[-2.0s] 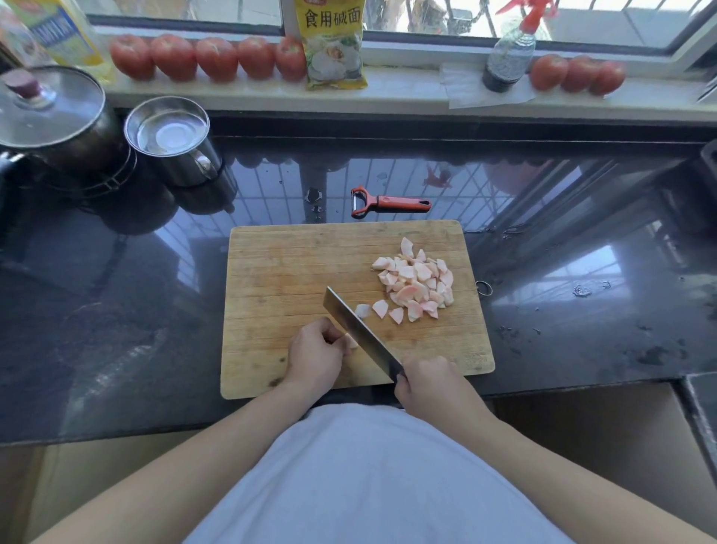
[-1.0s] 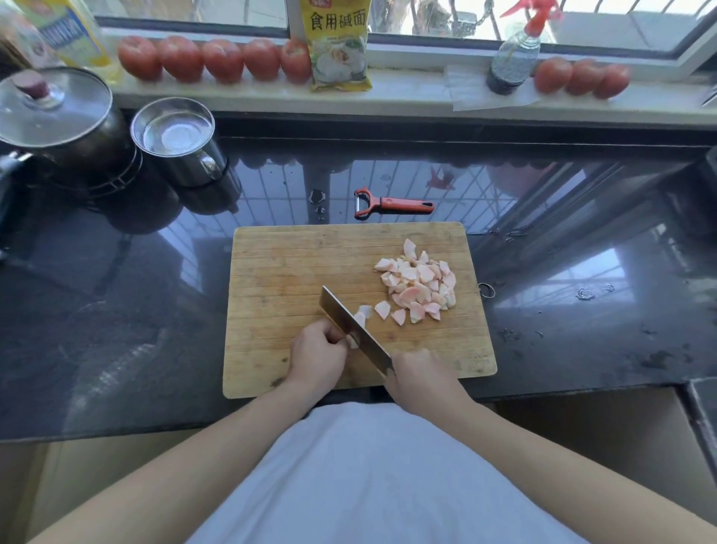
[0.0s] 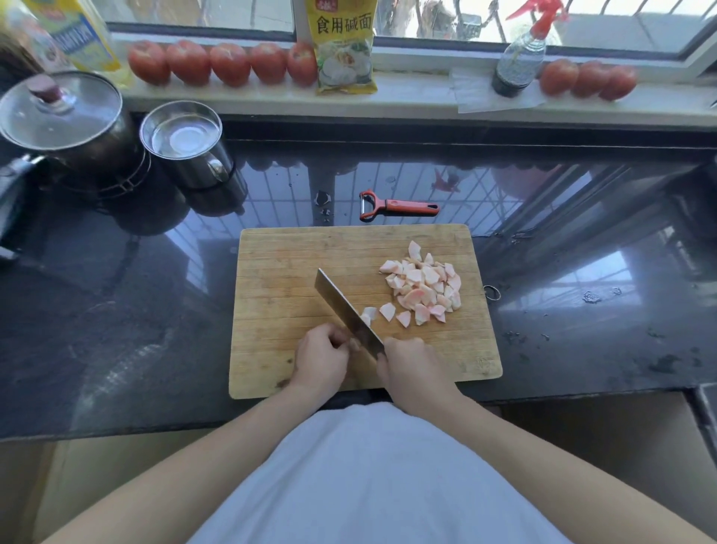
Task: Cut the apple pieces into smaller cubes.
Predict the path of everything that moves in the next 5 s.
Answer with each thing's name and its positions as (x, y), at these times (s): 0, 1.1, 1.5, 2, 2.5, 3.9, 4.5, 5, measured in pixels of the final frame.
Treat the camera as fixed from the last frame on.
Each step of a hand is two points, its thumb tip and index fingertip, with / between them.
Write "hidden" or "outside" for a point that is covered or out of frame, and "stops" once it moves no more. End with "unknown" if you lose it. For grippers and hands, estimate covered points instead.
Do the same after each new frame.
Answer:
steel cleaver with wooden handle: (351, 315) (362, 331) (356, 335) (365, 335) (370, 345) (356, 324) (349, 302) (355, 326)
right hand: (388, 352)/(389, 363) (404, 369)/(410, 381) (398, 371)/(399, 381) (403, 373)/(410, 384) (411, 382)/(416, 391) (395, 363)/(399, 371) (380, 341)/(380, 354) (391, 362)/(395, 372)

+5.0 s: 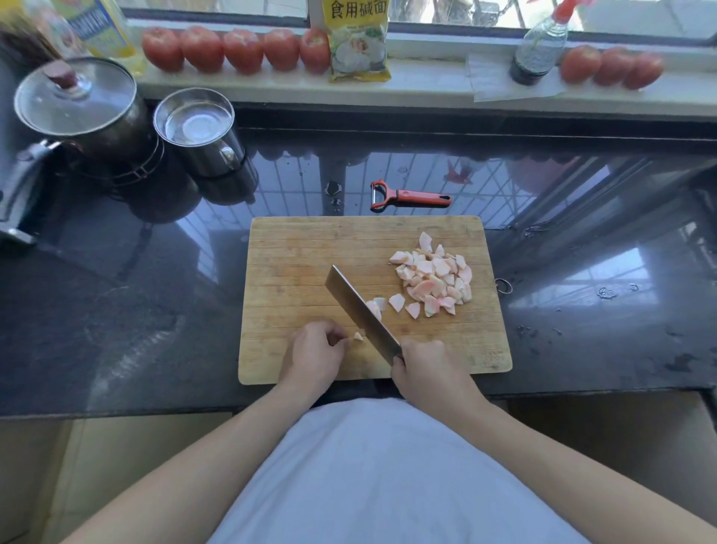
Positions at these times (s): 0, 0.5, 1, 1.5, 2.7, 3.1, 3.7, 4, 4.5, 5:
steel cleaver with wooden handle: (364, 315) (368, 319) (372, 324) (372, 325) (356, 315) (404, 277) (407, 328) (407, 352) (422, 332) (436, 334)
left hand: (344, 336)/(348, 338) (353, 334)/(356, 340) (359, 333)/(357, 339) (359, 334)/(358, 336) (291, 328)/(303, 321) (306, 324)/(318, 321) (352, 278)/(357, 297) (414, 262)/(421, 325) (421, 278)/(442, 285) (458, 305)/(473, 275)
right hand: (399, 352)/(403, 362) (406, 363)/(412, 377) (407, 363)/(411, 372) (411, 368)/(413, 374) (399, 345)/(401, 357) (436, 309)/(430, 300) (483, 335)/(473, 347) (489, 339)/(480, 355) (501, 349)/(490, 350) (480, 332)/(468, 341)

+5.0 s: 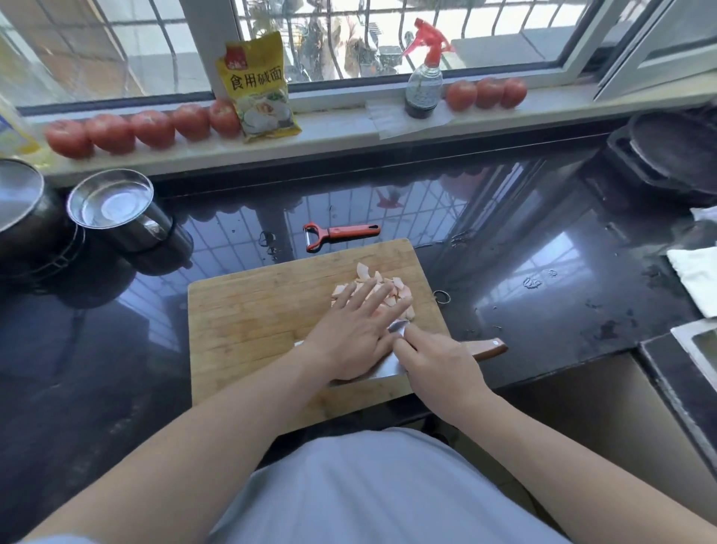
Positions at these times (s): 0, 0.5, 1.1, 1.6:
steel cleaver with wooden handle: (383, 359) (387, 360) (373, 346) (275, 313)
left hand: (397, 326)/(406, 295) (387, 304)/(391, 274) (238, 278)/(250, 290) (226, 380)/(237, 370)
right hand: (422, 347)/(413, 358) (471, 381)/(451, 376) (415, 377)/(395, 354) (286, 375)/(284, 344)

